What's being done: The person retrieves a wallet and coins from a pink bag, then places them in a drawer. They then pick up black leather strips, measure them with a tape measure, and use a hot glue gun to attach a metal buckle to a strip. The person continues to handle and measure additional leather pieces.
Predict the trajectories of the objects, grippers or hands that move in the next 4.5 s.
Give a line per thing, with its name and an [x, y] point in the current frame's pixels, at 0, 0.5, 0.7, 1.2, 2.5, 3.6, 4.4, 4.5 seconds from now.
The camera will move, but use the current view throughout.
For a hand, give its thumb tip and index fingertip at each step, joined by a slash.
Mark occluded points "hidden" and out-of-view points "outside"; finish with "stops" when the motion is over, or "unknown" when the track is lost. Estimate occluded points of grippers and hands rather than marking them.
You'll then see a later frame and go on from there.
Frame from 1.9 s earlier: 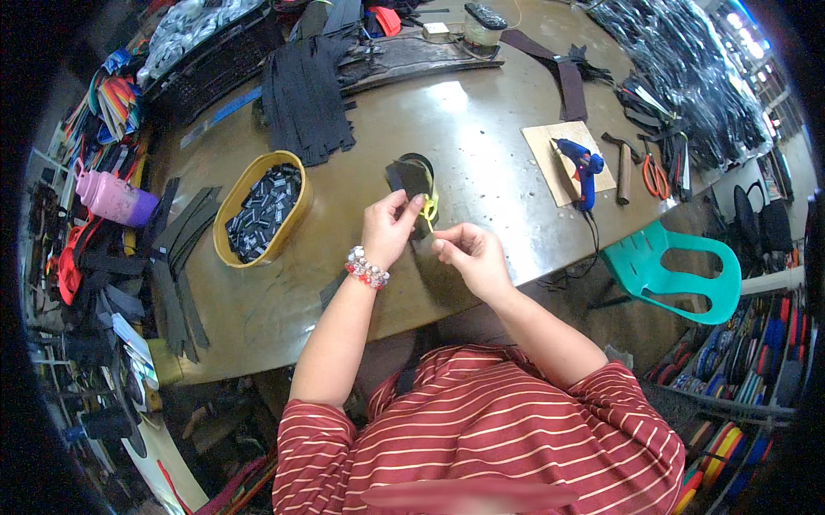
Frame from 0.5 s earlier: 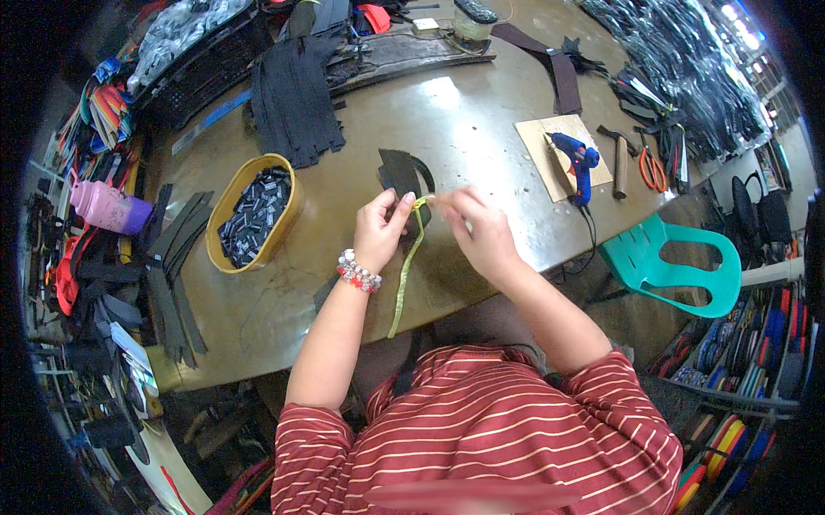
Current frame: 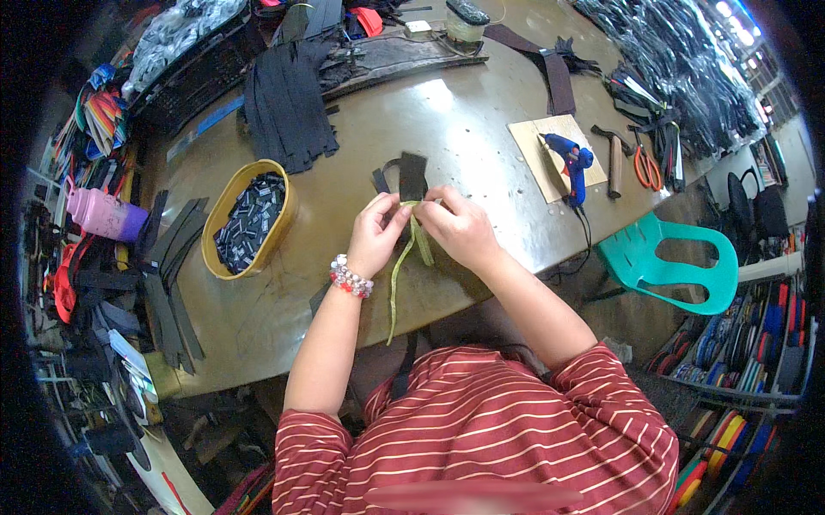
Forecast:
yellow tying ribbon: [414, 228] [427, 224] [435, 249] [422, 241] [606, 146] [590, 156] [603, 152] [603, 152]
single olive sandal strap with black loop: [410, 193] [418, 197] [425, 197] [413, 193] [408, 239] [409, 244] [208, 175] [143, 250]
left hand: [408, 208]/[406, 207] [409, 220]/[408, 204] [408, 221]/[408, 202] [399, 215]/[404, 204] [406, 227]/[413, 222] [407, 228]/[414, 223] [211, 208]/[192, 204] [158, 257]/[146, 260]
right hand: [429, 212]/[425, 208] [475, 180]/[478, 168] [430, 222]/[434, 205] [420, 216]/[425, 206] [617, 148]/[629, 132] [586, 130]/[595, 130] [499, 219]/[494, 212] [495, 217]/[492, 211]

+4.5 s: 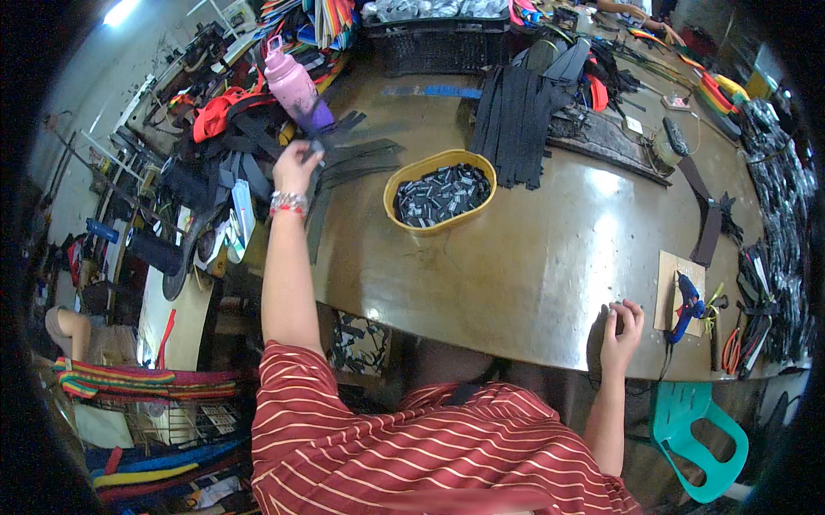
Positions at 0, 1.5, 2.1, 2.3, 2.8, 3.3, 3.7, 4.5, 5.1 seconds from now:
bundle of olive sandal straps: [325, 165] [557, 237] [556, 286] [557, 287] [574, 293] [566, 297] [563, 302] [555, 276] [536, 294]
left hand: [329, 160]/[314, 153] [523, 268]/[514, 224] [532, 303]/[531, 261] [539, 302]/[544, 270] [558, 296]/[560, 259] [545, 311]/[546, 283] [544, 348]/[540, 307] [536, 280]/[521, 253] [514, 316]/[515, 280]
right hand: [612, 315]/[613, 309] [694, 377]/[699, 372] [570, 288]/[588, 267] [566, 306]/[583, 285] [588, 297]/[604, 277] [564, 322]/[583, 299] [565, 339]/[586, 312] [581, 302]/[594, 282] [538, 327]/[556, 295]

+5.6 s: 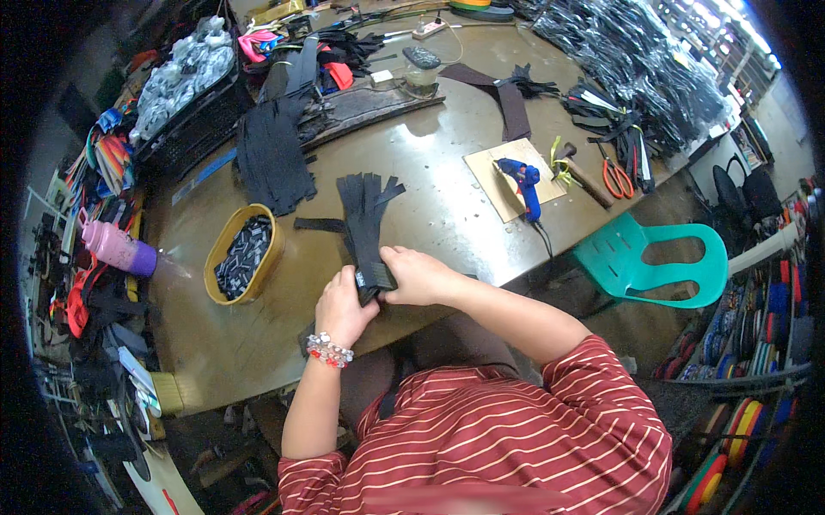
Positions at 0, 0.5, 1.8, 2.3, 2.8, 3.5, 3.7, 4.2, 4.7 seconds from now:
yellow tying ribbon: [558, 166] [558, 166] [558, 166] [558, 166] [558, 166] [558, 166] [558, 167] [428, 273] [353, 384]
bundle of olive sandal straps: [370, 274] [364, 265] [362, 257] [362, 257] [362, 257] hidden hidden hidden hidden
bundle of brown sandal straps: [505, 88] [505, 88] [506, 91] [428, 55] [326, 177] [368, 261] stops
left hand: [372, 301]/[351, 271] [368, 294]/[347, 267] [345, 271]/[310, 227] [456, 141]/[431, 115] [336, 230]/[306, 207] [354, 310]/[317, 273] [328, 293]/[290, 263] [468, 315]/[435, 216] [326, 396]/[328, 392]
right hand: [388, 300]/[387, 261] [395, 290]/[393, 266] [501, 101]/[515, 103] [480, 78]/[482, 74] [402, 200]/[407, 165] [572, 148]/[573, 141] [565, 164]/[569, 160] [463, 263]/[463, 250] [343, 407]/[312, 356]

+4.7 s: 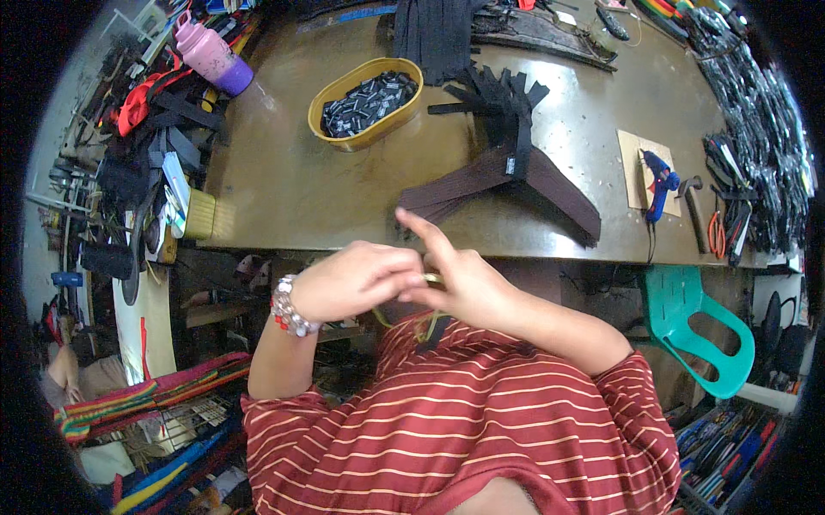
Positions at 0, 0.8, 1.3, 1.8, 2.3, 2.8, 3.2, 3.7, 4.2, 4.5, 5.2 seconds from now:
yellow tying ribbon: [431, 281] [519, 211] [541, 186] [506, 182] [488, 194] [504, 198] [516, 202] [528, 207] [536, 197] [546, 202] [520, 236]
bundle of olive sandal straps: hidden hidden hidden [562, 289] [514, 292] [520, 196] [530, 195] [540, 191] [536, 199] [533, 199] [526, 219]
bundle of brown sandal straps: [516, 164] [516, 164] [516, 164] [512, 163] [490, 173] [435, 183] [600, 218] [619, 204] [609, 211] [615, 217] [608, 234]
left hand: [407, 280]/[406, 277] [476, 156]/[460, 150] [496, 226]/[502, 221] [478, 197]/[490, 202] [467, 213]/[481, 204] [522, 225]/[520, 234] [505, 196]/[502, 217] [525, 234]/[528, 206] [517, 235]/[525, 224] [504, 233]/[511, 226] [477, 275]/[491, 273]
right hand: [415, 300]/[412, 231] [534, 238]/[536, 230] [558, 172]/[557, 171] [545, 189]/[530, 194] [533, 201]/[530, 206] [488, 172]/[487, 170] [525, 209]/[516, 198] [539, 215]/[543, 210] [529, 237]/[532, 224] [515, 239]/[518, 232] [522, 241]/[519, 241]

